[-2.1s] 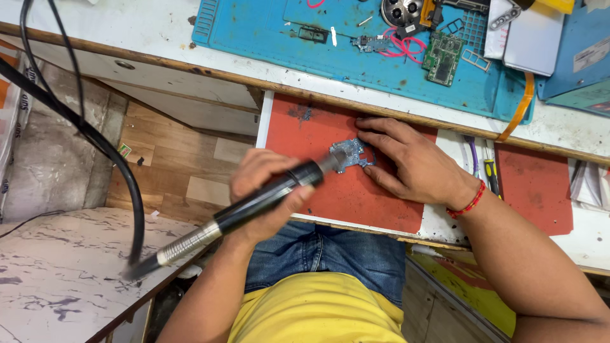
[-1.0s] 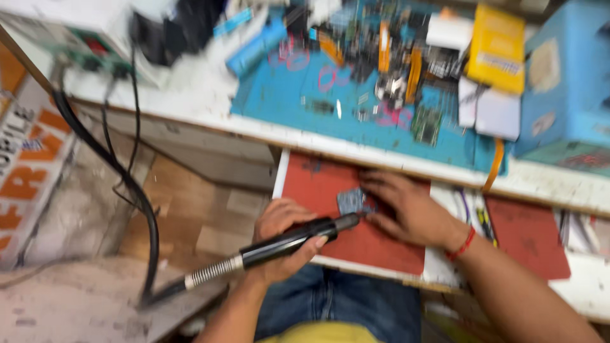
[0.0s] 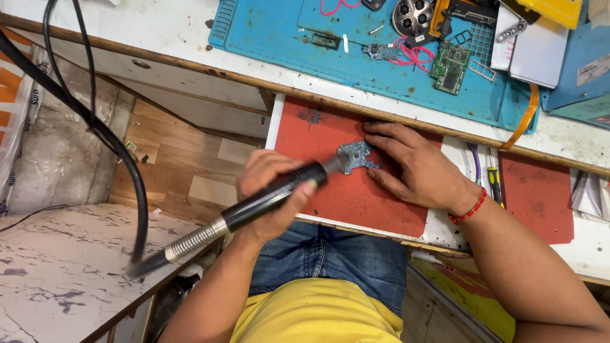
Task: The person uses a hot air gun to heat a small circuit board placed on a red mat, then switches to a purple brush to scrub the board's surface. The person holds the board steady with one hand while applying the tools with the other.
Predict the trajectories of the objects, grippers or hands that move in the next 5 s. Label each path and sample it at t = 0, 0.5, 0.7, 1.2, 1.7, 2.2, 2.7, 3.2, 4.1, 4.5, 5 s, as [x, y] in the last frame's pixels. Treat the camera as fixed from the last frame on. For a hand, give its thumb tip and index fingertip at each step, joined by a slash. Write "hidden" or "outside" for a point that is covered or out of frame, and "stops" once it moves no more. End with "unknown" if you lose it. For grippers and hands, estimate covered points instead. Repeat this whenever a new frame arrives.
left hand: [315, 186]/[300, 166] [314, 185]/[297, 165] [312, 182]/[297, 162] [309, 180]/[294, 162] [311, 188]/[296, 168] [313, 186]/[297, 166] [311, 185]/[294, 165] [310, 187]/[297, 169] [313, 190]/[300, 170] [319, 194]/[305, 172] [319, 200]/[309, 173]

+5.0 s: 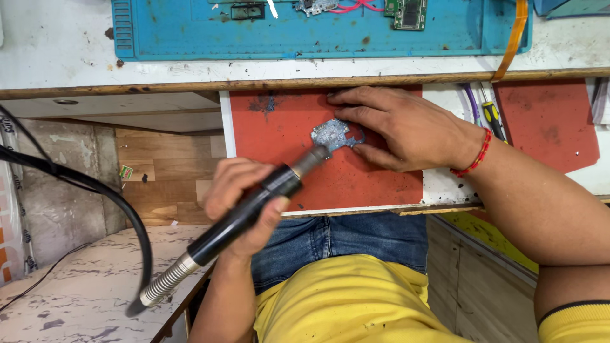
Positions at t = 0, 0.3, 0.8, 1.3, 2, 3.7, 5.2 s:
black hot air gun: [233, 224] [231, 225] [235, 225] [231, 224] [233, 223] [232, 224] [227, 210]

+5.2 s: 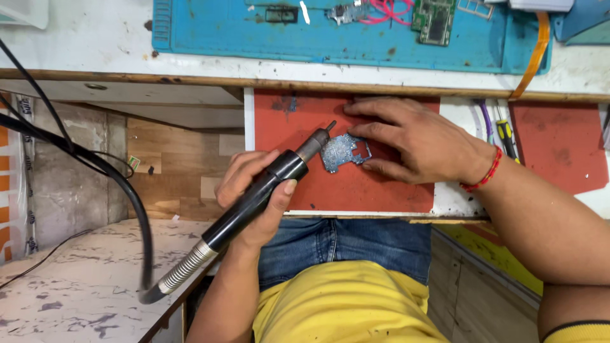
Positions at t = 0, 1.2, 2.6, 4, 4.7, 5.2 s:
black hot air gun: [244, 210] [240, 220] [235, 221] [238, 226] stops
left hand: [301, 194]/[285, 166] [296, 194]/[278, 171] [289, 194]/[280, 175] stops

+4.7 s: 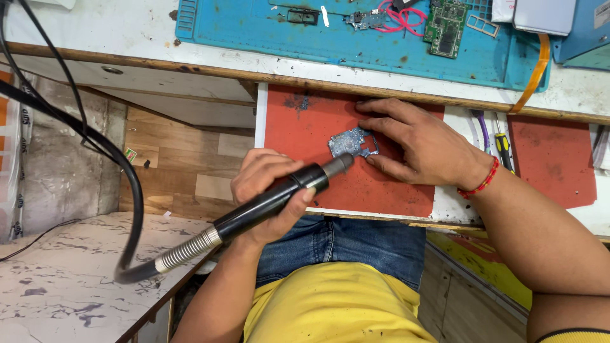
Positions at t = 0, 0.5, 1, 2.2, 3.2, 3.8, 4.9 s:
black hot air gun: [254, 211] [253, 207] [252, 205] [251, 224] [258, 221] [264, 227] [250, 217]
left hand: [306, 183]/[294, 161] [306, 180]/[292, 160] [307, 183]/[297, 165] [309, 199]/[297, 180] [317, 201]/[304, 178] [314, 199]/[299, 178] [309, 199]/[296, 176]
right hand: [375, 163]/[361, 122] [375, 161]/[363, 121] [376, 163]/[364, 123] [390, 185]/[373, 145] [382, 178]/[370, 139] stops

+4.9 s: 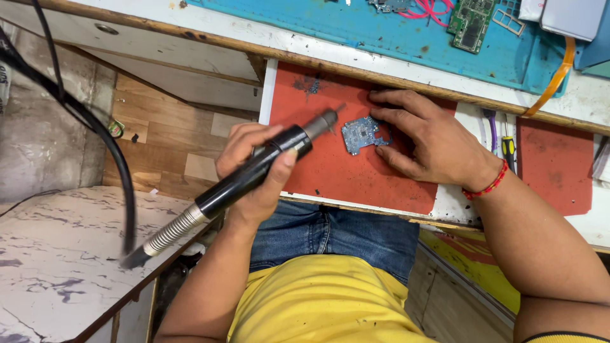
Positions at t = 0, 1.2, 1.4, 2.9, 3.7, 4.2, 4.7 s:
black hot air gun: [238, 181] [250, 189] [259, 194] [235, 183] [244, 192] [236, 181] [239, 184]
left hand: [305, 164]/[291, 140] [314, 172]/[299, 148] [316, 174]/[300, 149] [300, 168]/[289, 146] [304, 168]/[293, 150] [304, 163]/[291, 143] [297, 157]/[286, 139]
right hand: [383, 152]/[372, 111] [383, 154]/[369, 113] [382, 153]/[368, 110] [382, 152]/[368, 114] [384, 157]/[369, 117] [378, 155]/[374, 114] [414, 159]/[459, 109]

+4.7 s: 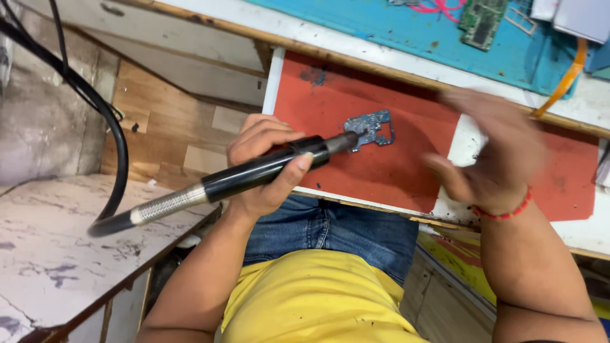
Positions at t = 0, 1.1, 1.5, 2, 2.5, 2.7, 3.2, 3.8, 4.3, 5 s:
black hot air gun: [246, 175] [250, 177] [261, 193] [253, 186] [254, 184] [247, 179] [248, 180] [251, 184] [256, 187] [251, 184]
left hand: [306, 151]/[295, 132] [310, 155]/[294, 134] [319, 166]/[302, 142] [311, 160]/[296, 138] [313, 163]/[300, 142] [313, 166]/[299, 144] [313, 163]/[298, 143] [312, 162]/[298, 141] [316, 166]/[302, 144] [312, 163]/[298, 140]
right hand: [423, 159]/[474, 111] [378, 153]/[375, 110] [382, 152]/[375, 110] [380, 151]/[375, 108] [380, 150]/[376, 108] [380, 151]/[376, 108] [384, 155]/[374, 114] [381, 151]/[377, 106] [384, 153]/[376, 113] [381, 151]/[374, 111]

